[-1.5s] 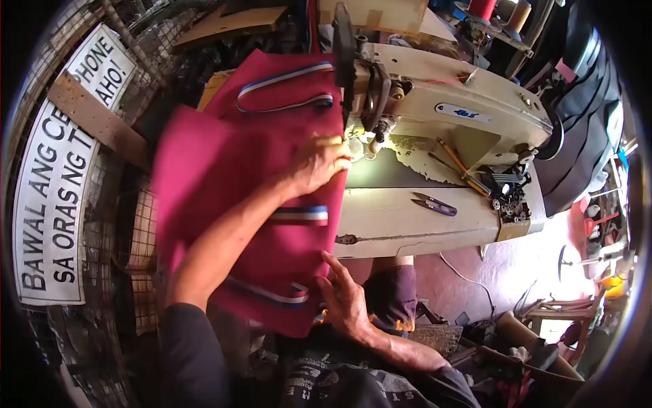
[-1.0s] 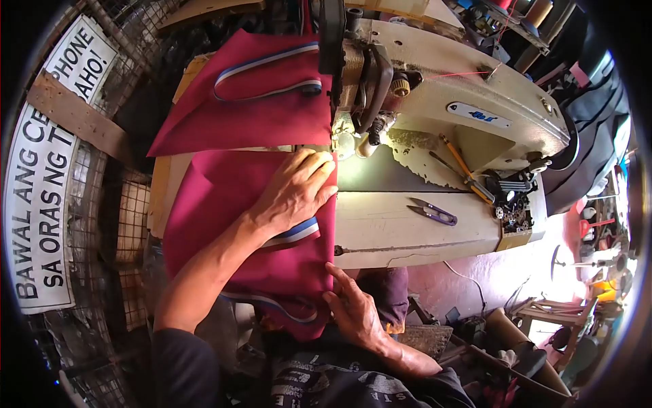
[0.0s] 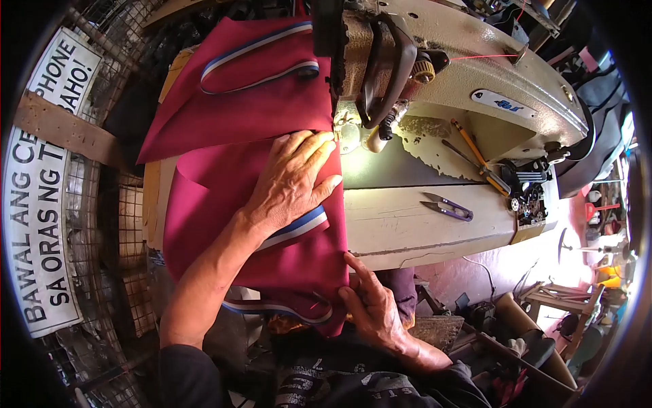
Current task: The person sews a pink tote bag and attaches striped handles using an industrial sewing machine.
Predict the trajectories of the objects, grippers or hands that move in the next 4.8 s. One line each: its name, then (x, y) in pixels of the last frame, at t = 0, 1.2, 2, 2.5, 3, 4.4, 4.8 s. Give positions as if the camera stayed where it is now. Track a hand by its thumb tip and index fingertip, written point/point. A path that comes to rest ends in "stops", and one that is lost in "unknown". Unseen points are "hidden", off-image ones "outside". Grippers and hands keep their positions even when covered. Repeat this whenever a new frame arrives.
pink tote bag with striped handles: (250, 87) (250, 87) (224, 81) (217, 82) (133, 155) (199, 295) (176, 302)
pink tote bag with striped handles: (260, 230) (264, 208) (274, 208) stops
purple thread snips: (448, 208) (432, 175) (435, 165) (436, 159) (458, 179) (469, 176) (475, 177)
left hand: (334, 179)/(332, 144) (328, 155)/(330, 122) (315, 94)/(325, 75) (293, 88)/(297, 75) (45, 233)/(45, 219) (172, 293)/(178, 292) (154, 276)/(148, 267)
right hand: (342, 294)/(348, 254) (437, 181)/(437, 171) (394, 134)/(391, 120) (427, 165)/(428, 143) (445, 176)/(449, 157) (459, 172)/(464, 154) (464, 171)/(468, 154)

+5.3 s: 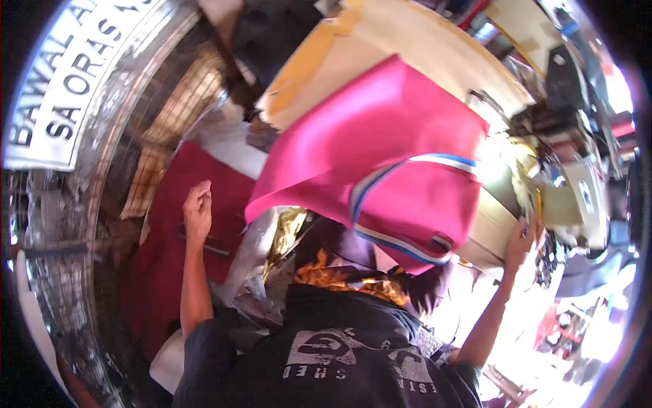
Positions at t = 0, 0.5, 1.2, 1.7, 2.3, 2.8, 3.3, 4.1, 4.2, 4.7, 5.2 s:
pink tote bag with striped handles: (382, 163) (362, 154) (365, 143) (392, 144) (390, 124) (381, 124) (380, 124) (407, 133) (422, 135) (371, 153) (355, 155)
left hand: (207, 191)/(207, 183) (240, 135)/(248, 120) (392, 291)/(412, 290) (436, 271)/(473, 264) (538, 127)/(532, 102) (530, 91)/(518, 65) (533, 91)/(527, 67) (560, 172)/(582, 156) (568, 210)/(601, 204) (425, 335)/(439, 329) (433, 159)/(446, 123)
right hand: (523, 220)/(531, 211) (449, 270)/(457, 262) (434, 269)/(446, 258) (454, 283)/(498, 276) (552, 139)/(548, 117) (546, 118)/(548, 94) (540, 120)/(546, 95) (570, 168)/(584, 133) (565, 176)/(574, 145) (427, 317)/(438, 291) (420, 311)/(426, 283)

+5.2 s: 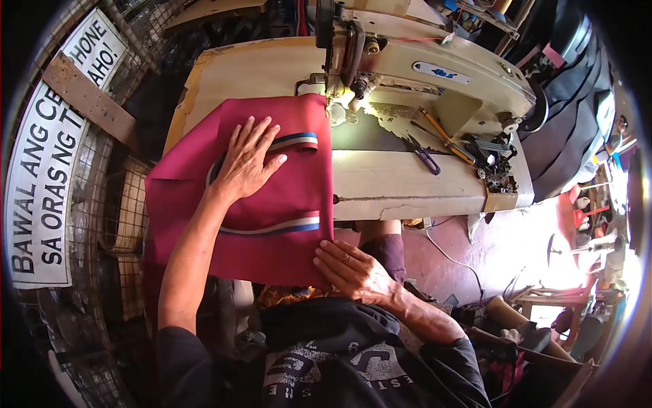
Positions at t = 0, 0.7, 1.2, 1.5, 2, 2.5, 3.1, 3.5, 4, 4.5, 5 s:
pink tote bag with striped handles: (250, 189) (249, 188) (284, 180) (281, 182) (284, 181) (256, 181) (253, 182) (253, 172) (255, 169) (255, 159) (252, 149)
left hand: (278, 157)/(274, 125) (321, 169)/(320, 141) (324, 149)/(330, 130) (337, 181)/(331, 130) (336, 193)/(333, 130) (322, 170)/(325, 141) (326, 181)/(321, 140) (327, 169)/(319, 131) (328, 176)/(324, 137) unknown
right hand: (338, 285)/(320, 257) (341, 289)/(322, 260) (332, 293)/(331, 268) (333, 298)/(324, 265) (332, 293)/(325, 262) (341, 294)/(325, 261) (344, 293)/(327, 257) (344, 278)/(330, 243) (346, 275)/(331, 245) (345, 262)/(330, 226) (332, 239)/(327, 210)

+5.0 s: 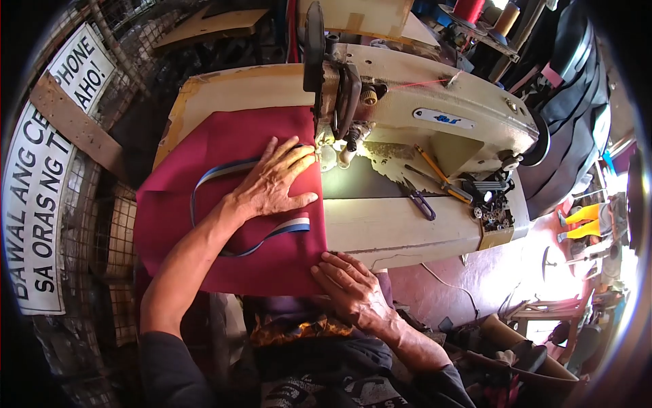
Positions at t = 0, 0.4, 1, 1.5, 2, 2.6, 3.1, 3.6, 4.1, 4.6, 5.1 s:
pink tote bag with striped handles: (236, 202) (235, 204) (236, 188) (236, 178) (232, 183) (232, 186) (228, 189) (230, 186) (231, 184) (230, 186) (226, 183)
left hand: (313, 197)/(311, 157) (308, 207)/(310, 179) (305, 189)/(311, 160) (298, 162)/(304, 145) (311, 218)/(314, 188) (315, 226)/(315, 193) (314, 211)/(312, 196) (305, 246)/(308, 226) (310, 267)/(310, 245) (304, 271)/(311, 252) (310, 235)/(314, 208)
right hand: (322, 295)/(317, 268) (330, 297)/(316, 267) (326, 273)/(314, 245) (327, 255)/(313, 231) (327, 259)/(317, 235) (339, 273)/(327, 248) (340, 275)/(326, 252) (340, 271)/(326, 251) (342, 270)/(326, 248) (339, 266)/(322, 246) (339, 272)/(322, 248)

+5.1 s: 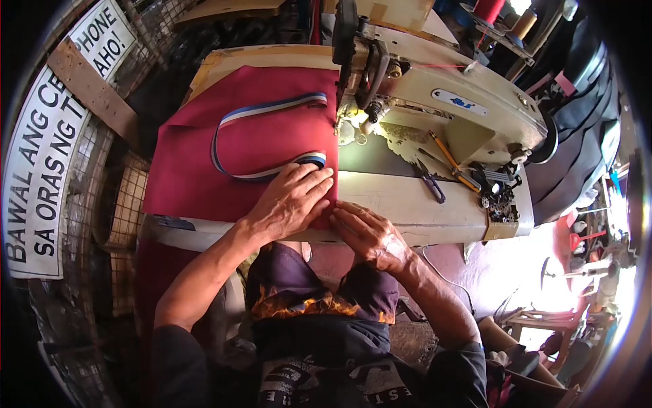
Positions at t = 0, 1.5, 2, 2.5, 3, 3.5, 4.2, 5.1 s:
pink tote bag with striped handles: (247, 146) (252, 114) (254, 97) (257, 94) (259, 93) (260, 95) (268, 94) (290, 80)
left hand: (325, 204)/(331, 177) (322, 149)/(328, 122) (325, 124)/(332, 103) (328, 126)/(335, 102) (329, 127)/(336, 103) (329, 125)/(335, 106) (289, 118)/(290, 104) (186, 299)/(182, 294)
right hand: (350, 242)/(336, 216) (352, 173)/(338, 151) (465, 178)/(476, 160) (477, 185)/(489, 172) (477, 187)/(481, 177) (479, 184)/(496, 170) (434, 192)/(440, 176) (453, 178)/(456, 170)

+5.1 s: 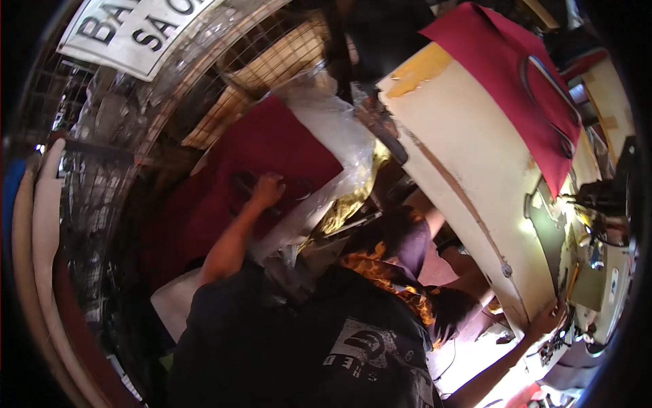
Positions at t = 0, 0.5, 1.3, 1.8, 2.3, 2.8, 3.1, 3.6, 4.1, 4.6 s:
pink tote bag with striped handles: (178, 235) (187, 226) (183, 224) (185, 210) (546, 128) (558, 121) (542, 113) (519, 104) (563, 121) (510, 76)
left hand: (282, 185)/(280, 177) (206, 220)/(201, 207) (205, 238)/(206, 233) (112, 174)/(124, 159) (567, 34)/(567, 30) (484, 119)/(503, 115) (436, 211)/(466, 225) outside (448, 120)/(455, 107) (438, 124)/(449, 98)
right hand: (557, 301)/(562, 297) (561, 300)/(565, 297) (559, 300)/(563, 296) (554, 298)/(558, 294) (555, 305)/(560, 301) (555, 304)/(562, 301) (555, 304)/(562, 301) (554, 304)/(561, 301) (542, 194)/(547, 182) (511, 151)/(511, 137)

